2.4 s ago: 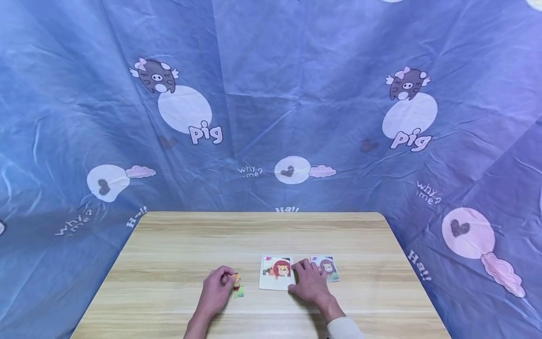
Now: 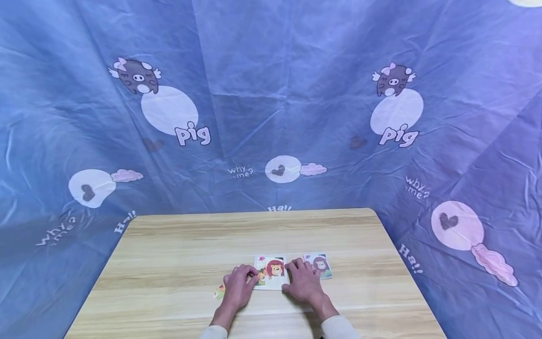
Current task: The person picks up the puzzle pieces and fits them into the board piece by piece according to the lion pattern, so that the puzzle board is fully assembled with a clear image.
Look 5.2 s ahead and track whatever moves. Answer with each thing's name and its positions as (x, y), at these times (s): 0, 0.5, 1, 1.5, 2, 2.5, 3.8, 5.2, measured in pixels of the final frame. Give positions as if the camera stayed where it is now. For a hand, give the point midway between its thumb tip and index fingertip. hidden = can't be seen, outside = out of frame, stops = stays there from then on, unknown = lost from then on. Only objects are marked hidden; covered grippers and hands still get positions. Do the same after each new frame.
left hand: (263, 279) (265, 280) (265, 280) (264, 280) (257, 281) (246, 281) (224, 293) (220, 298)

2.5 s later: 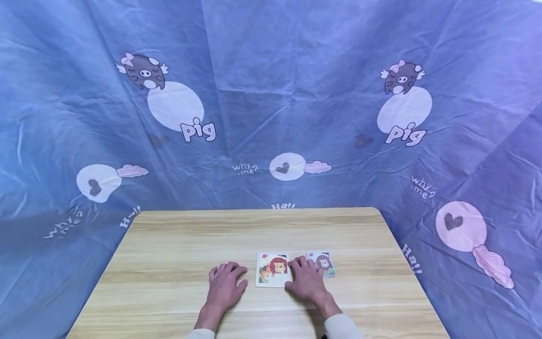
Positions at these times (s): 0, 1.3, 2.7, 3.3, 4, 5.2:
yellow and green puzzle piece: (223, 288) (223, 288) (222, 288) (221, 288) (239, 283) (260, 277)
left hand: (250, 278) (228, 290) (224, 294) (221, 292) (240, 284) (259, 275)

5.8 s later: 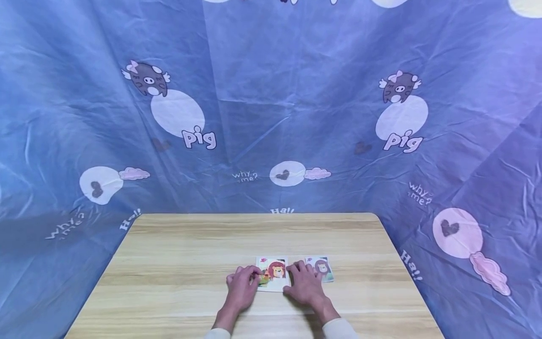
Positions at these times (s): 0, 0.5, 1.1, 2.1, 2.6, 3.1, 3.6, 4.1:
left hand: (266, 279) (272, 280) (274, 282) (275, 283) (273, 284) (262, 284) (252, 287) (242, 288)

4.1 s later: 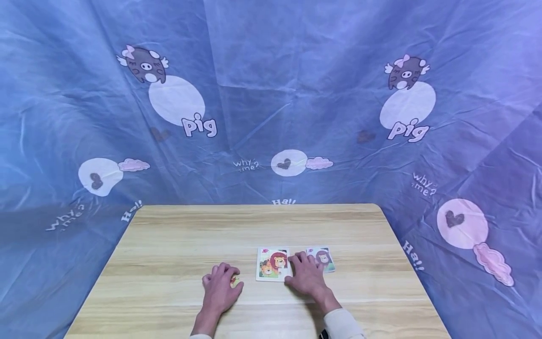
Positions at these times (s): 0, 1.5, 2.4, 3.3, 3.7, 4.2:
green and red puzzle piece: (234, 280) (232, 286) (241, 281) (268, 273) (278, 273) (284, 272)
left hand: (245, 281) (240, 289) (244, 281) (272, 274) (281, 273) (287, 274)

